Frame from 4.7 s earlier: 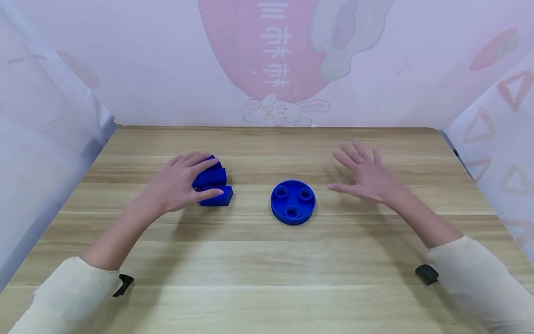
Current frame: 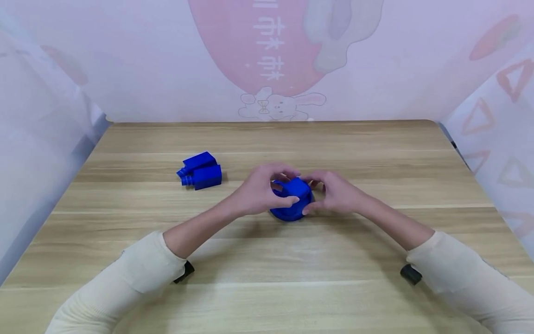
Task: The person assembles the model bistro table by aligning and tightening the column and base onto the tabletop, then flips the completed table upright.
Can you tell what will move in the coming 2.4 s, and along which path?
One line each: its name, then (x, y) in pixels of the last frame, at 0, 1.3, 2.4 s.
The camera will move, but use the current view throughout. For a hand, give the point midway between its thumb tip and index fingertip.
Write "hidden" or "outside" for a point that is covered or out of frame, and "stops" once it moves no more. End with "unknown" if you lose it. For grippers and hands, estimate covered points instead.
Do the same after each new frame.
blue threaded table leg: (296, 191) (290, 200) (287, 200)
left hand: (289, 187) (284, 199) (280, 200)

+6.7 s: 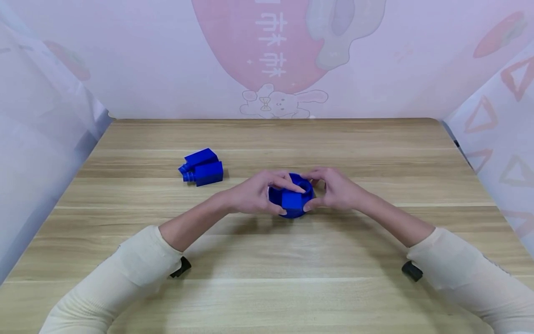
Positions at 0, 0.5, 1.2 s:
left hand: (285, 202) (285, 201) (250, 181)

